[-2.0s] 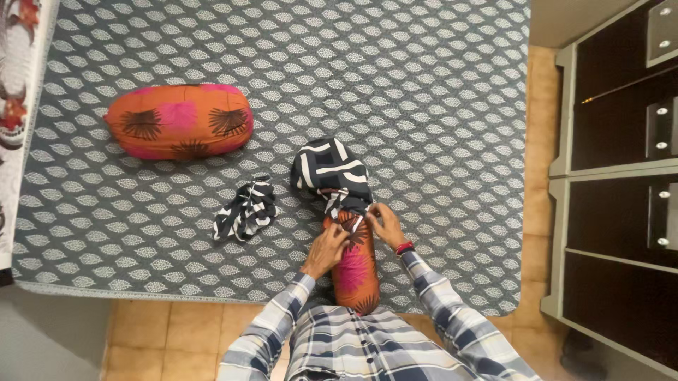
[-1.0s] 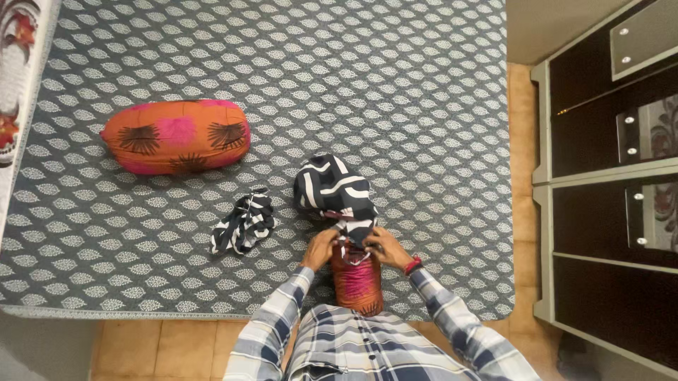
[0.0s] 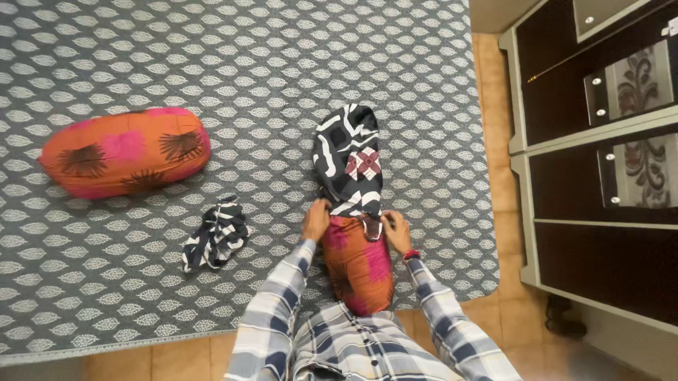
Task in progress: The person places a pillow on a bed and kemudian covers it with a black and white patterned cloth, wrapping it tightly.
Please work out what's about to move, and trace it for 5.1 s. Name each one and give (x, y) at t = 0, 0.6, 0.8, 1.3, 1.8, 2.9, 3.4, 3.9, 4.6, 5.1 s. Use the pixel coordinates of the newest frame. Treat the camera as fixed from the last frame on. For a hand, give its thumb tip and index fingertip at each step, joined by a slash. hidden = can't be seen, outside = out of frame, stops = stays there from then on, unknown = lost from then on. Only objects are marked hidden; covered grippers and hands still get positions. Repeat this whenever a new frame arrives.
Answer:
orange and pink bolster pillow: (357, 254) (371, 249) (378, 248) (383, 246) (384, 250) (389, 244) (392, 236) (395, 236) (397, 249) (377, 259)
black and white patterned pillow cover: (350, 161) (353, 158) (356, 159) (353, 163) (355, 162) (367, 163) (377, 152) (381, 156) (383, 164) (385, 184)
left hand: (328, 207)/(330, 201) (340, 206)/(339, 204) (347, 216)/(344, 211) (346, 230)/(344, 229) (383, 206)/(383, 205) (350, 214)/(348, 203) (382, 191)/(383, 188) (392, 195)/(391, 191) (394, 217)/(392, 213) (347, 217)/(348, 209)
right hand: (381, 215)/(383, 212) (368, 232)/(373, 229) (358, 239)/(365, 228) (352, 241)/(360, 227) (393, 237)/(414, 224) (359, 256)/(381, 228) (374, 235)/(415, 209) (385, 224)/(418, 203) (388, 223)/(420, 203) (404, 235)/(414, 220)

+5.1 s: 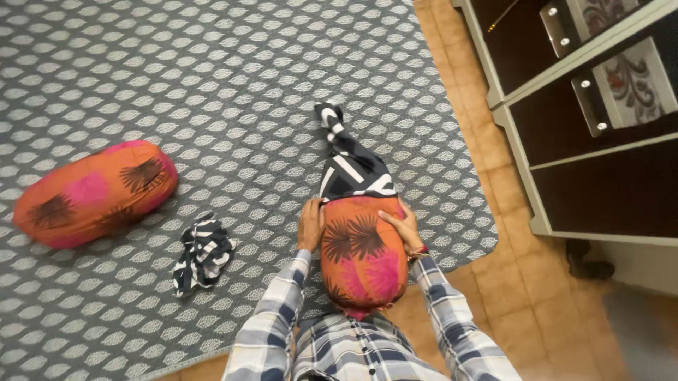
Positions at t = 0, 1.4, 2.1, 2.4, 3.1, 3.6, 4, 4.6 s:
orange and pink bolster pillow: (361, 241) (346, 272) (353, 263) (349, 252) (349, 240) (368, 228) (380, 227) (366, 230)
black and white patterned pillow cover: (352, 167) (301, 209) (311, 198) (326, 185) (320, 165) (331, 162) (334, 172) (339, 160)
left hand: (323, 208)/(322, 201) (306, 252)/(302, 249) (322, 237)/(315, 235) (333, 225)/(330, 223) (318, 222)/(318, 208) (327, 206)/(326, 203) (338, 229)/(340, 226) (342, 196)/(341, 193)
right hand: (380, 212)/(389, 195) (325, 273)/(347, 237) (350, 248)/(359, 232) (343, 233)/(359, 216) (356, 216)/(374, 201) (327, 244)/(349, 217) (343, 242)/(355, 215) (370, 223)/(383, 199)

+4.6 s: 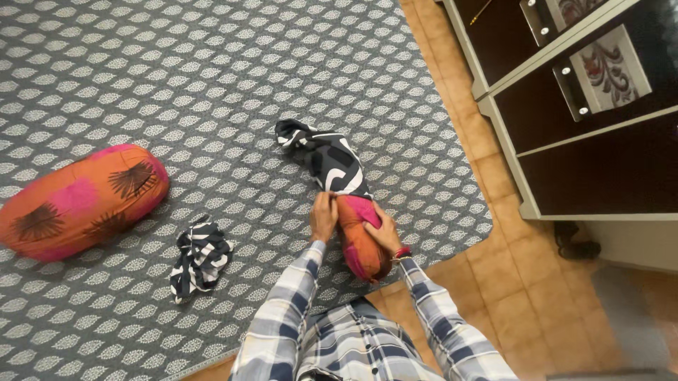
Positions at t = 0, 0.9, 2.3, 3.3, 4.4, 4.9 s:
orange and pink bolster pillow: (359, 230) (367, 239) (355, 238) (348, 262) (380, 230) (372, 235)
black and white patterned pillow cover: (328, 161) (336, 167) (342, 170) (325, 177) (351, 159) (338, 167)
left hand: (333, 197)/(332, 194) (357, 214)/(357, 204) (315, 209)/(314, 203) (345, 224)/(345, 218) (356, 204)/(354, 200) (366, 223)/(362, 217)
right hand: (363, 223)/(374, 198) (359, 220)/(388, 196) (381, 219)/(379, 208) (353, 225)/(354, 219) (366, 231)/(402, 202) (366, 221)/(388, 195)

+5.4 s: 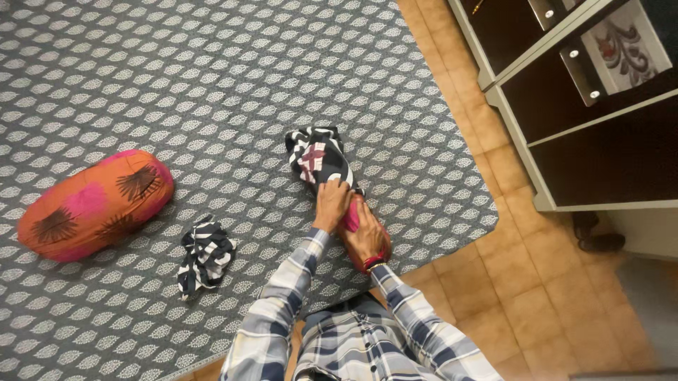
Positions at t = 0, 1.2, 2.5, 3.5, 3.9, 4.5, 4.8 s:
orange and pink bolster pillow: (361, 225) (359, 247) (369, 267) (411, 253) (425, 244) (400, 240) (388, 246)
black and white patterned pillow cover: (319, 159) (337, 177) (328, 188) (379, 184) (384, 181) (357, 176) (348, 189)
left hand: (353, 189)/(347, 182) (327, 228)/(326, 215) (371, 225)/(362, 217) (415, 241)/(421, 225) (401, 214)/(396, 208) (371, 212)/(368, 203) (337, 232)/(338, 217)
right hand: (338, 222)/(362, 195) (369, 222)/(376, 206) (349, 265)/(374, 232) (412, 224)/(421, 207) (427, 217)/(426, 206) (404, 206)/(402, 198) (402, 206)/(398, 206)

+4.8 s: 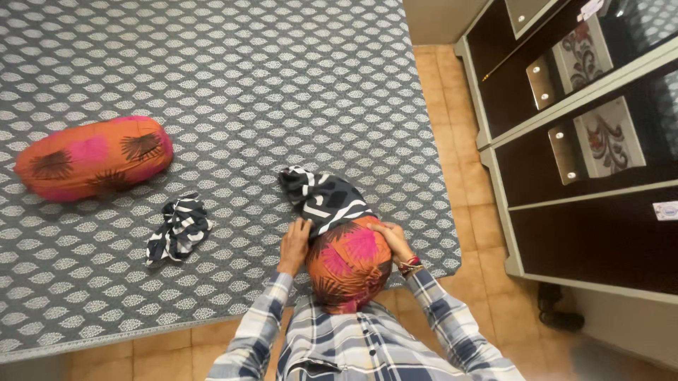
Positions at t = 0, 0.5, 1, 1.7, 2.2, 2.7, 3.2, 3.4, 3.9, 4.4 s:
orange and pink bolster pillow: (349, 259) (338, 248) (336, 244) (338, 242) (345, 239) (353, 188) (366, 180) (366, 182) (357, 179) (342, 198)
black and white patterned pillow cover: (326, 198) (322, 189) (319, 192) (325, 182) (324, 188) (318, 154) (322, 154) (323, 154) (323, 128) (310, 140)
left hand: (305, 234)/(310, 221) (337, 207)/(335, 200) (352, 197)/(348, 200) (352, 215)/(331, 215) (298, 215)/(311, 220) (313, 176)/(312, 168) (331, 171)/(329, 165) (333, 170)/(330, 167) (347, 145)/(346, 147) (330, 170)/(331, 167)
right hand: (370, 227)/(368, 226) (360, 204)/(367, 205) (354, 203)/(353, 201) (363, 195)/(364, 201) (380, 213)/(372, 209) (405, 182)/(403, 179) (346, 188)/(369, 150) (353, 202)/(371, 158) (344, 190)/(359, 161) (350, 190)/(360, 183)

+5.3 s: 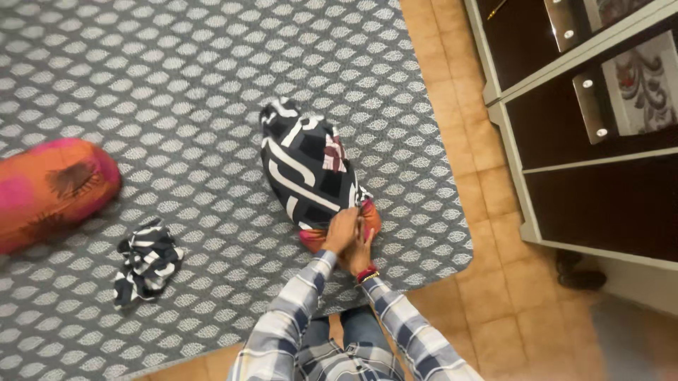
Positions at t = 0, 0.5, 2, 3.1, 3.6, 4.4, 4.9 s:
orange and pink bolster pillow: (355, 225) (342, 226) (379, 216) (363, 220) (377, 218) (356, 227) (358, 218)
black and white patterned pillow cover: (310, 167) (308, 165) (337, 151) (352, 150) (360, 145) (327, 153) (326, 154)
left hand: (358, 219)/(357, 213) (293, 219)/(289, 207) (367, 199)/(360, 192) (343, 213)/(341, 200) (372, 198)/(369, 193) (354, 208)/(354, 207) (324, 218)/(322, 203)
right hand: (332, 249)/(341, 216) (335, 254)/(324, 228) (346, 232)/(371, 203) (372, 219)/(377, 207) (367, 221)/(401, 205) (348, 235)/(371, 206) (361, 215)/(382, 188)

